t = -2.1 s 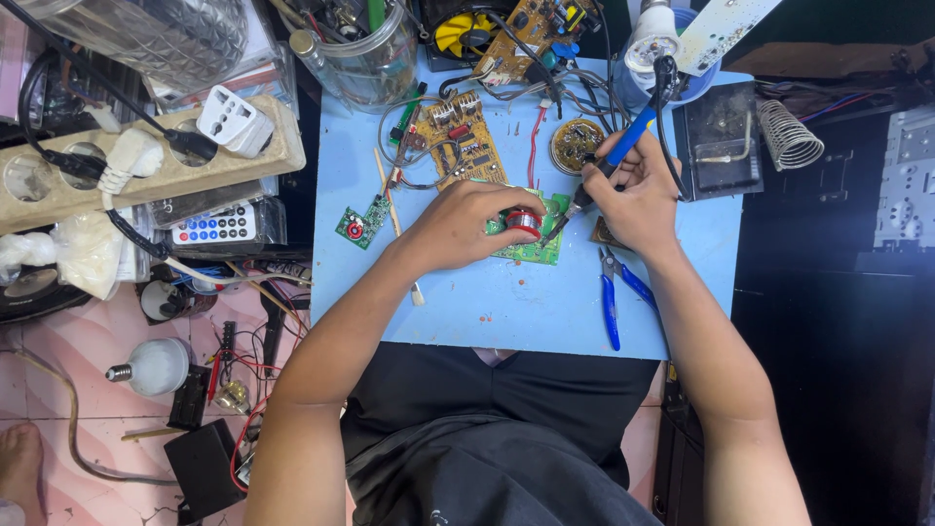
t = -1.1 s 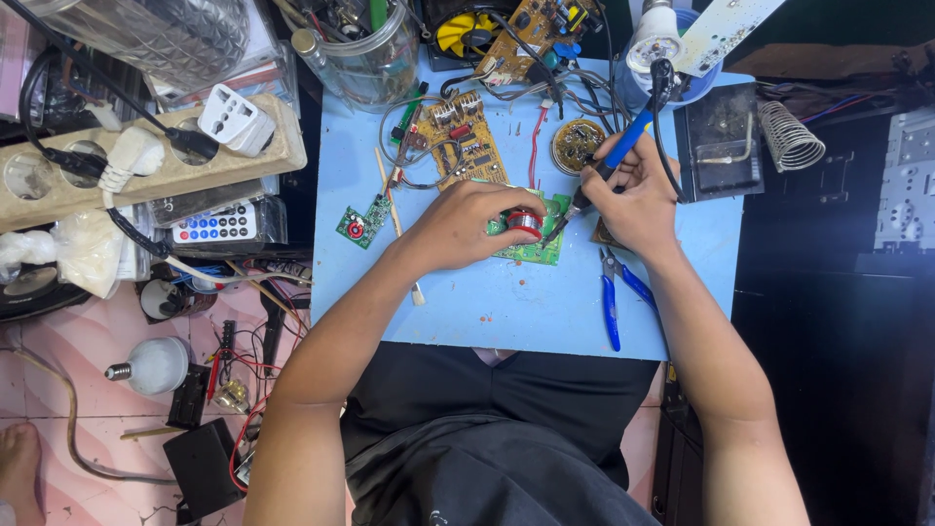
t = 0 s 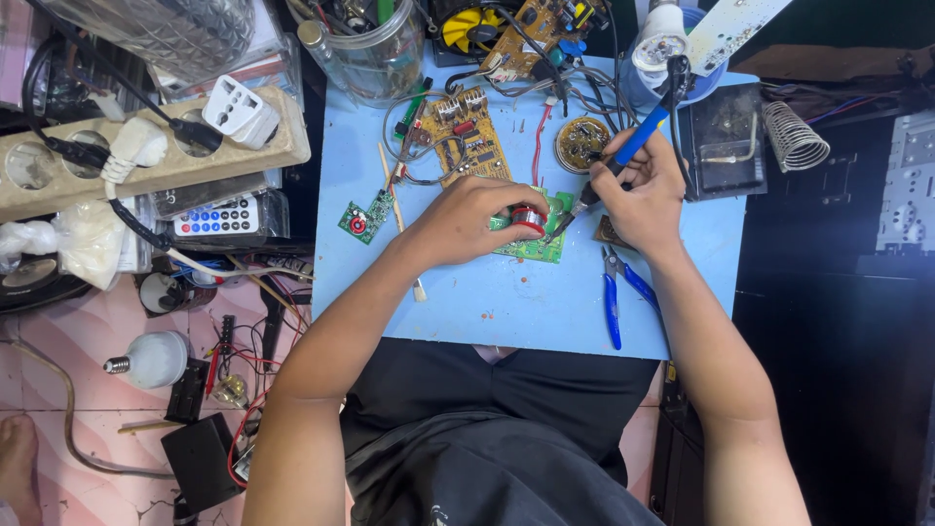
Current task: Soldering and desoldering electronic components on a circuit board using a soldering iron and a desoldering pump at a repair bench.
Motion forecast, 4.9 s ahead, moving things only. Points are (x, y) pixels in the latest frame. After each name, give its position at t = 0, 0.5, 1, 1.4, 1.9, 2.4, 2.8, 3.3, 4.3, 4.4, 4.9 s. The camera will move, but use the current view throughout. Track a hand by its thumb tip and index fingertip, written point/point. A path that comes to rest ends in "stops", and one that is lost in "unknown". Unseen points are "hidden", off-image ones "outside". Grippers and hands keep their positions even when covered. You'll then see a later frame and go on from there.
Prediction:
blue soldering iron: (614, 167) (623, 165) (623, 164) (624, 165) (624, 164) (624, 164) (624, 163) (626, 162) (631, 161) stops
left hand: (537, 235)/(546, 213) (536, 234)/(545, 220) (540, 240)/(550, 227) stops
right hand: (599, 164)/(610, 150) (607, 159)/(618, 146) (609, 160)/(619, 143) (609, 161)/(619, 145) (610, 160)/(620, 144) (610, 160)/(622, 145) (610, 159)/(622, 144) (611, 159)/(622, 143) (617, 156)/(629, 140) stops

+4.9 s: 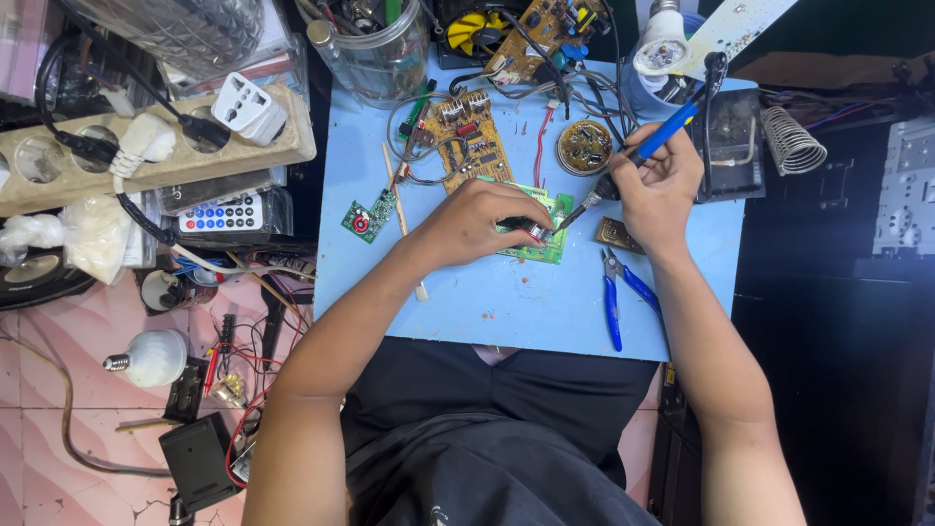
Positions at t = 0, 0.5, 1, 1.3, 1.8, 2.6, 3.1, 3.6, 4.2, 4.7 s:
blue soldering iron: (634, 161) (635, 160) (611, 173) (611, 172) (613, 171) (612, 173) (613, 173) (618, 167) (613, 169) (623, 164)
red solder wire spool: (535, 231) (531, 225) (526, 184) (526, 184) (525, 183) (522, 179) stops
left hand: (542, 243)/(552, 229) (542, 237)/(550, 223) (536, 194)/(537, 175) (535, 191)/(535, 174) (534, 192)/(534, 172) (533, 187)/(531, 167) (531, 187)/(530, 167) (530, 185)/(529, 164) (529, 186)/(529, 165) (524, 185)/(528, 154)
right hand: (619, 156)/(630, 142) (624, 156)/(632, 141) (595, 171)/(605, 153) (594, 171)/(605, 155) (599, 169)/(608, 153) (600, 171)/(611, 154) (599, 169)/(610, 152) (604, 166)/(612, 149) (602, 164)/(611, 149) (609, 157)/(619, 146)

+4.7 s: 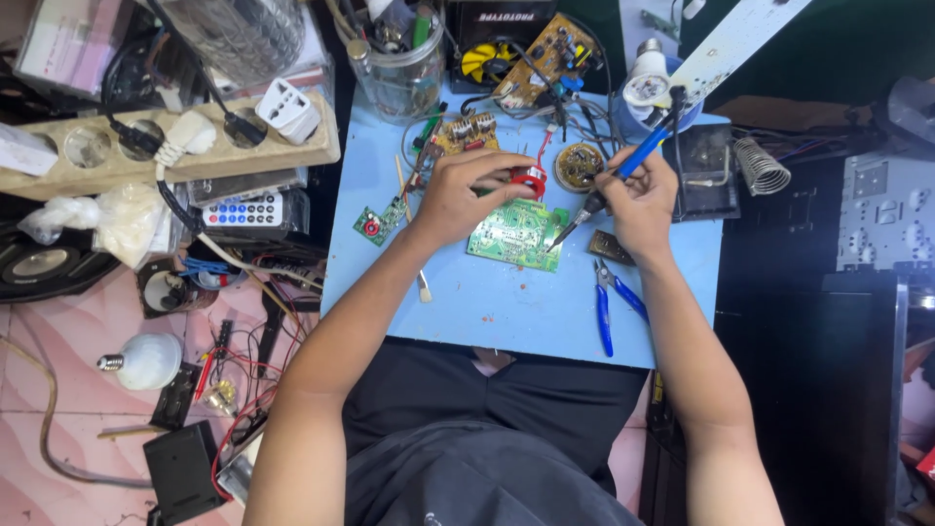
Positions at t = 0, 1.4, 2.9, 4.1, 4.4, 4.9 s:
blue soldering iron: (615, 180) (664, 150) (696, 217) (579, 209) (566, 196) (577, 195)
red solder wire spool: (527, 181) (496, 156) (490, 165) (517, 186) (520, 189) (527, 202)
left hand: (528, 190)/(533, 162) (499, 164)/(492, 157) (491, 169)/(490, 159) (518, 198)/(504, 187) (524, 201)/(505, 187) (524, 208)/(507, 200)
right hand: (602, 173)/(611, 164) (642, 143)/(657, 141) (699, 206)/(710, 204) (558, 198)/(544, 187) (523, 207)/(528, 180) (531, 208)/(534, 185)

